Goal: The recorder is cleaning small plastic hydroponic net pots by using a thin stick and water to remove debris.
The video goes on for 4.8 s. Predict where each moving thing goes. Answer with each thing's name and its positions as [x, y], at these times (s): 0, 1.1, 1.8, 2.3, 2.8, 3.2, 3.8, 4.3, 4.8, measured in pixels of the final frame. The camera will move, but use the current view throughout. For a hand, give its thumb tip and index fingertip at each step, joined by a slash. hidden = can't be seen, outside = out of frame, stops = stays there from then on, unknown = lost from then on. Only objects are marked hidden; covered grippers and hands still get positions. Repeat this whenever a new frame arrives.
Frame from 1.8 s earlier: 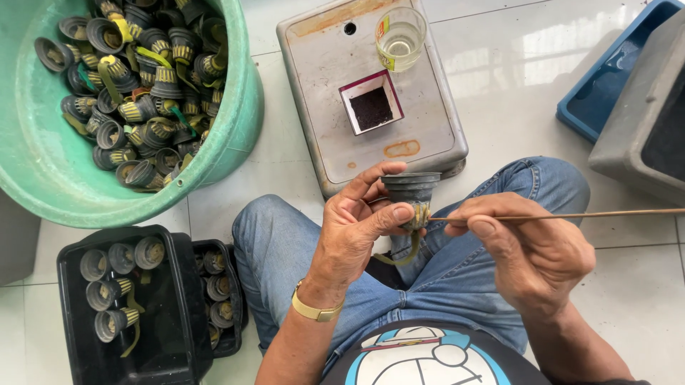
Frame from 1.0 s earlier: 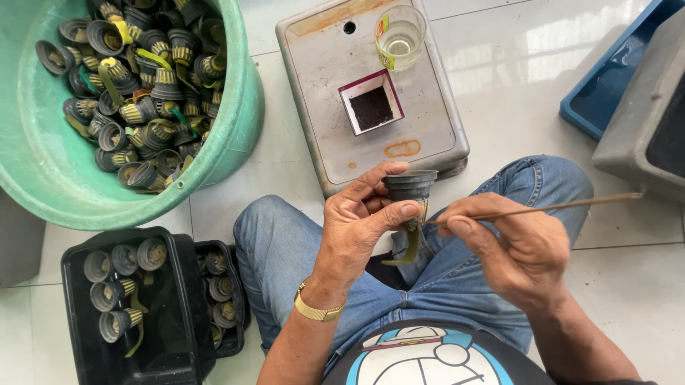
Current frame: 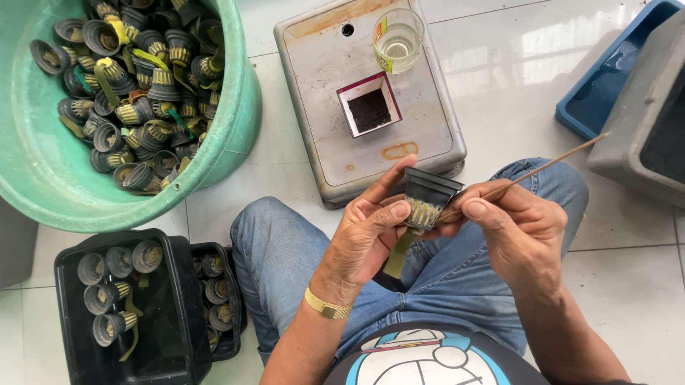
gray slotted net pot with wick: [428, 197] [418, 212] [419, 214] [418, 213] [419, 213] [419, 212] [406, 196] [352, 140] [318, 144]
thin wooden stick: [530, 174] [521, 197] [509, 204] [505, 206] [505, 205] [505, 205] [521, 206] [532, 189] [433, 185]
left hand: [404, 207]/[412, 159] [420, 226]/[429, 215] [421, 226]/[423, 222] [420, 227]/[425, 220] [421, 226]/[422, 222] [421, 225]/[423, 221] [408, 217]/[423, 199] [353, 172]/[334, 106] [319, 172]/[311, 109]
right hand: [479, 205]/[464, 205] [547, 210]/[528, 208] [528, 215]/[513, 218] [521, 216]/[506, 216] [518, 217]/[506, 216] [516, 216]/[505, 218] [538, 220]/[521, 218] [469, 176]/[462, 165] [394, 180]/[385, 169]

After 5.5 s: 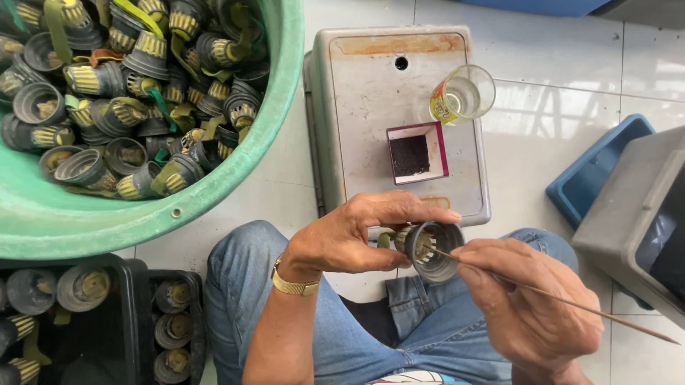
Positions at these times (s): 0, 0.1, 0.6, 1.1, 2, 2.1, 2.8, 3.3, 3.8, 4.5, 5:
thin wooden stick: [554, 296] [550, 294] [542, 284] [532, 281] [546, 302] [556, 302] [538, 302] [545, 300] stops
left hand: [402, 270]/[447, 221] [406, 268]/[450, 220] [409, 266]/[453, 222] [413, 266]/[451, 227] [411, 263]/[452, 222] [410, 263]/[451, 221] [416, 263]/[450, 225] [413, 266]/[449, 227] [419, 265]/[452, 227] stops

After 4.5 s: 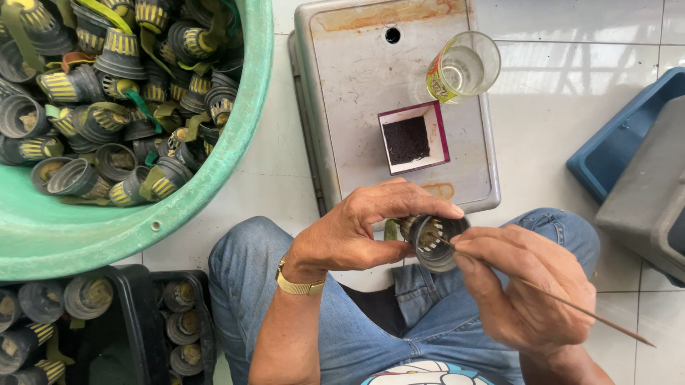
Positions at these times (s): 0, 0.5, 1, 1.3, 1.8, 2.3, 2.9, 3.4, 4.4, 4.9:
gray slotted net pot with wick: [437, 240] [436, 240] [397, 198] [369, 147] [336, 147] [345, 146] [349, 139] [349, 151] [353, 160] [351, 142]
thin wooden stick: [546, 292] [548, 293] [656, 198] [574, 56] [528, 55] [530, 59] [518, 66] [452, 128] [441, 139] [479, 107]
left hand: [411, 255]/[448, 218] [415, 258]/[448, 219] [381, 226]/[403, 152] [351, 177]/[372, 104] [318, 171]/[341, 115] [324, 165]/[335, 113] [331, 167]/[343, 111] [321, 168]/[342, 120] [323, 177]/[343, 130] [330, 169]/[346, 113]
right hand: [462, 245]/[473, 236] [462, 247]/[472, 238] [598, 164]/[593, 155] [525, 58]/[526, 48] [498, 59]/[503, 49] [503, 59]/[504, 52] [502, 60]/[513, 50] [427, 137]/[425, 121] [418, 150]/[414, 134] [476, 113]/[468, 111]

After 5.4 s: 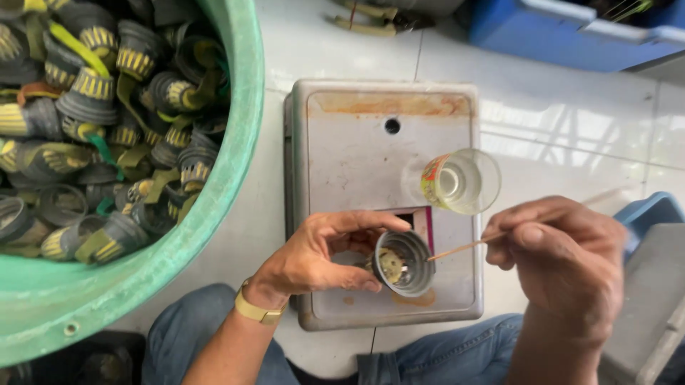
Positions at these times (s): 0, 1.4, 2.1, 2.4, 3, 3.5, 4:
gray slotted net pot with wick: [401, 262] outside outside outside outside stops
thin wooden stick: [524, 226] outside outside outside outside outside outside
left hand: [376, 294]/[402, 228] outside/[474, 375] outside outside outside outside outside
right hand: [534, 231]/[515, 230] outside outside outside outside outside outside

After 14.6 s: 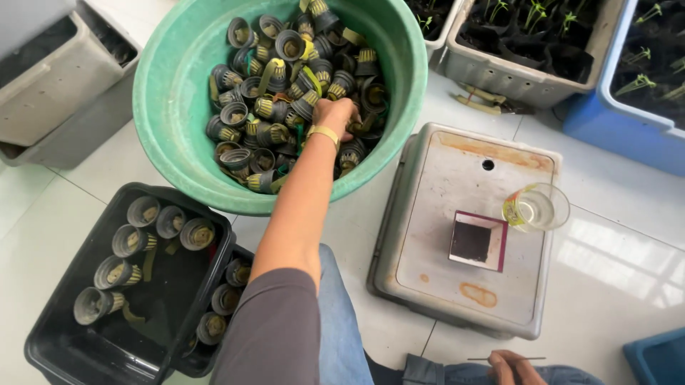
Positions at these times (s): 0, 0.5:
thin wooden stick: [506, 359] outside
gray slotted net pot with wick: [351, 111] [392, 261]
left hand: [356, 112]/[347, 115] [387, 287]/[395, 229]
right hand: [500, 358]/[501, 355] outside

